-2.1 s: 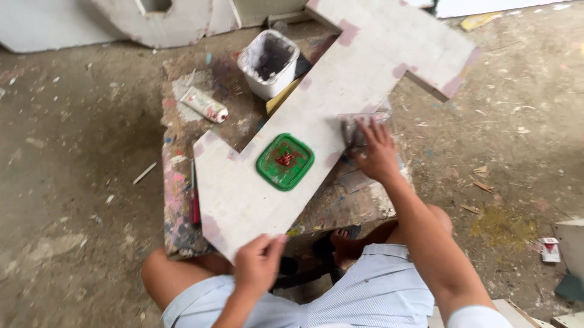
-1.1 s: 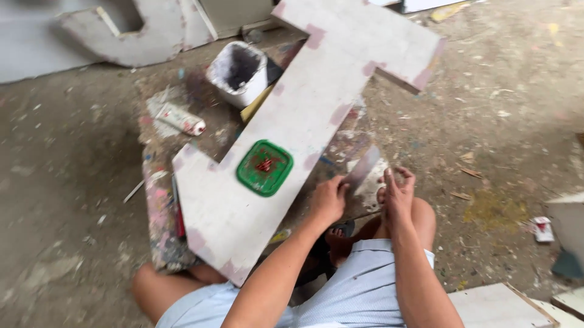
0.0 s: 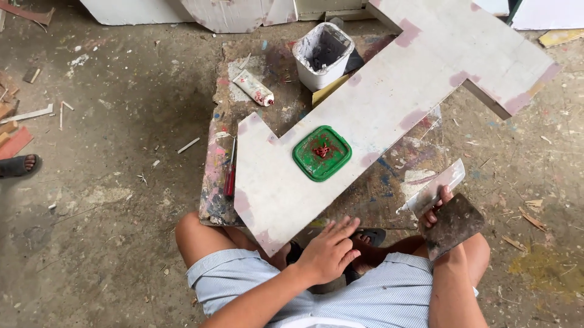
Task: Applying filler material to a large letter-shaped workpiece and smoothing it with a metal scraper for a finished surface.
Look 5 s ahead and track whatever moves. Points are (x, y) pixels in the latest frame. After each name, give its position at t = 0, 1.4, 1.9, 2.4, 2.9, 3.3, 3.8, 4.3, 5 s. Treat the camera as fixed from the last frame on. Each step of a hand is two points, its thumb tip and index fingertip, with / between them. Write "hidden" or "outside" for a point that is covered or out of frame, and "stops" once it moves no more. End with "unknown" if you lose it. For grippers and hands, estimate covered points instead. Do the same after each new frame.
wide dark metal scraper: (452, 225) (454, 228) (455, 225) (455, 223) (449, 223) (406, 244) (312, 215) (245, 204) (249, 205)
long narrow metal scraper blade: (434, 190) (434, 191) (432, 190) (431, 189) (424, 191) (369, 211) (210, 193) (188, 205) (189, 203)
left hand: (362, 253)/(346, 252) (314, 229)/(305, 198) (234, 210)/(238, 218) (219, 222)/(231, 227) (226, 230)/(241, 238) (319, 264)/(327, 229) (213, 202)/(220, 200) (184, 202)/(197, 201) (186, 202)/(198, 199)
right hand: (445, 187)/(441, 201) (446, 190)/(440, 198) (444, 188)/(436, 211) (442, 188)/(430, 204) (434, 188)/(426, 203) (380, 211)/(381, 215) (294, 199)/(298, 180) (232, 200)/(231, 175) (237, 204)/(235, 181)

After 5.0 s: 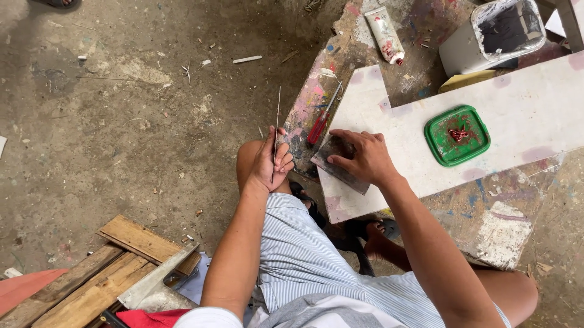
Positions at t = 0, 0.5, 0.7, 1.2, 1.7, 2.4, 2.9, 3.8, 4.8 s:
wide dark metal scraper: (339, 164) (336, 158) (331, 155) (329, 156) (328, 157) (326, 160) (339, 175) (402, 192) (370, 184)
long narrow metal scraper blade: (276, 133) (276, 134) (276, 134) (277, 135) (276, 135) (274, 136) (273, 135) (308, 174) (306, 187)
left hand: (270, 129)/(284, 133) (271, 129)/(285, 132) (270, 129)/(284, 133) (271, 129)/(285, 134) (270, 129)/(280, 141) (267, 129)/(277, 141) (267, 129)/(278, 141) (304, 165)/(324, 175) (301, 188)/(310, 198)
right hand: (329, 158)/(332, 132) (325, 151)/(328, 126) (323, 153)/(324, 130) (323, 157)/(322, 131) (320, 156)/(321, 130) (317, 163)/(315, 137) (328, 176)/(325, 151) (397, 178)/(410, 155) (361, 177)/(373, 138)

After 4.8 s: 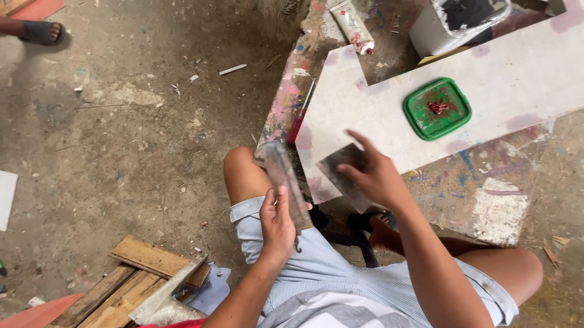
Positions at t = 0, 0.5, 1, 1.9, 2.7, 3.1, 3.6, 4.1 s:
wide dark metal scraper: (348, 176) (478, 226) (510, 238) (433, 263) (488, 245) (523, 258) (446, 262) (476, 254)
long narrow metal scraper blade: (287, 187) (429, 194) (471, 185) (501, 204) (471, 187) (416, 241) (493, 202) (502, 188)
left hand: (281, 187)/(291, 197) (434, 203)/(419, 216) (473, 201)/(453, 214) (496, 220)/(482, 230) (457, 181)/(428, 198) (440, 208)/(423, 245) (481, 208)/(478, 235) (501, 198)/(464, 204)
right hand: (338, 170)/(346, 131) (507, 223)/(499, 218) (540, 244)/(524, 252) (435, 212)/(432, 224) (498, 238)/(496, 224) (556, 253)/(578, 244) (451, 253)/(475, 237) (493, 253)/(494, 230)

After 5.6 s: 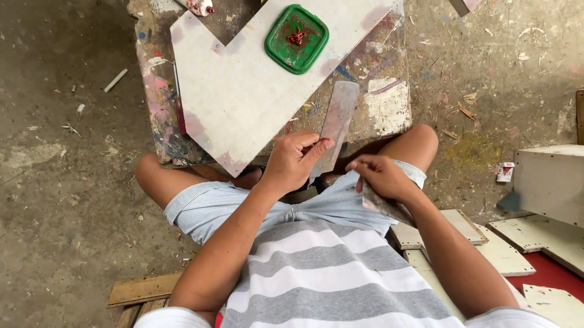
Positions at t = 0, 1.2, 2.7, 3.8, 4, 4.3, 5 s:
wide dark metal scraper: (387, 204) (400, 199) (421, 189) (418, 183) (418, 177) (398, 178) (401, 163)
long narrow metal scraper blade: (334, 128) (365, 145) (403, 141) (385, 132) (382, 124) (359, 131) (340, 146)
left hand: (327, 138)/(312, 160) (354, 145)/(354, 156) (213, 170)/(217, 165) (284, 190)/(279, 160) (305, 188)/(308, 184) (320, 148)/(318, 152) (323, 158)/(321, 156)
right hand: (352, 164)/(347, 171) (359, 163)/(371, 167) (429, 123)/(427, 151) (411, 113)/(410, 137) (410, 107)/(407, 129) (380, 113)/(369, 118) (410, 92)/(394, 111)

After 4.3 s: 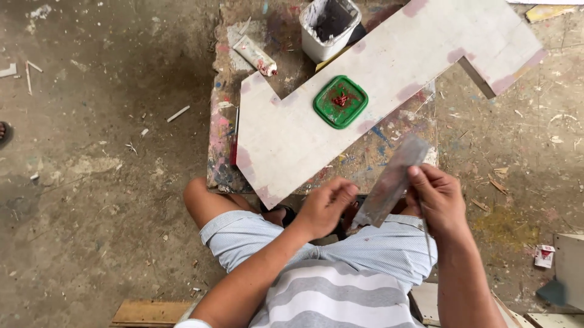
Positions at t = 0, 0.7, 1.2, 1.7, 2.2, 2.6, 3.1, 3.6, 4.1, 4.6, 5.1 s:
wide dark metal scraper: (425, 230) (429, 217) (408, 237) (414, 236) (396, 237) (420, 233) (447, 200) (427, 178) (418, 184) (394, 201) (478, 156)
long narrow metal scraper blade: (391, 182) (374, 193) (369, 188) (367, 180) (367, 190) (380, 180) (489, 141) (491, 148) (443, 211) (411, 227) (489, 205)
left hand: (356, 192)/(352, 196) (358, 201)/(355, 200) (354, 187)/(355, 199) (338, 189)/(339, 190) (370, 160)/(376, 165) (361, 176)/(357, 169) (413, 235)/(409, 197) (407, 194)/(398, 207) (398, 178)/(384, 195) (392, 157)/(400, 165) (355, 181)/(343, 200)
right hand: (412, 169)/(402, 172) (440, 155)/(425, 169) (387, 192)/(367, 172) (397, 165)/(400, 184) (366, 189)/(385, 205) (410, 169)/(406, 182) (506, 149)/(475, 166) (518, 157)/(505, 147) (446, 185)/(438, 180) (406, 199)/(436, 228) (496, 171)/(484, 203)

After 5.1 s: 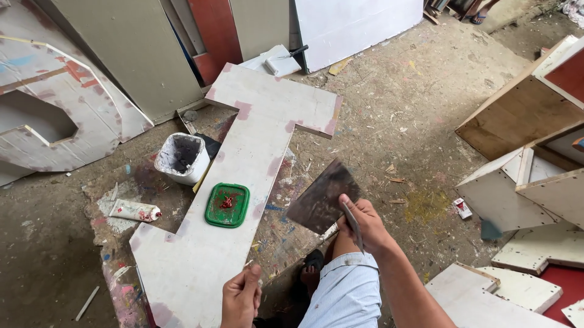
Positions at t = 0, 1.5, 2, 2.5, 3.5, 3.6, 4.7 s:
wide dark metal scraper: (324, 198) (289, 224) (295, 226) (323, 257) (222, 268) stops
long narrow metal scraper blade: (353, 226) (273, 251) (259, 248) (270, 253) (156, 203) (158, 183) hidden
left hand: (260, 270)/(261, 293) (273, 269)/(270, 275) (263, 265)/(260, 274) (273, 271)/(270, 277) (148, 228)/(143, 220) (145, 208)/(145, 202) (165, 150)/(174, 159)
right hand: (340, 201)/(351, 226) (296, 232)/(287, 244) (304, 232)/(299, 255) (322, 221)/(302, 244) (210, 244)/(227, 257) (209, 245)/(227, 256) (207, 246)/(230, 252)

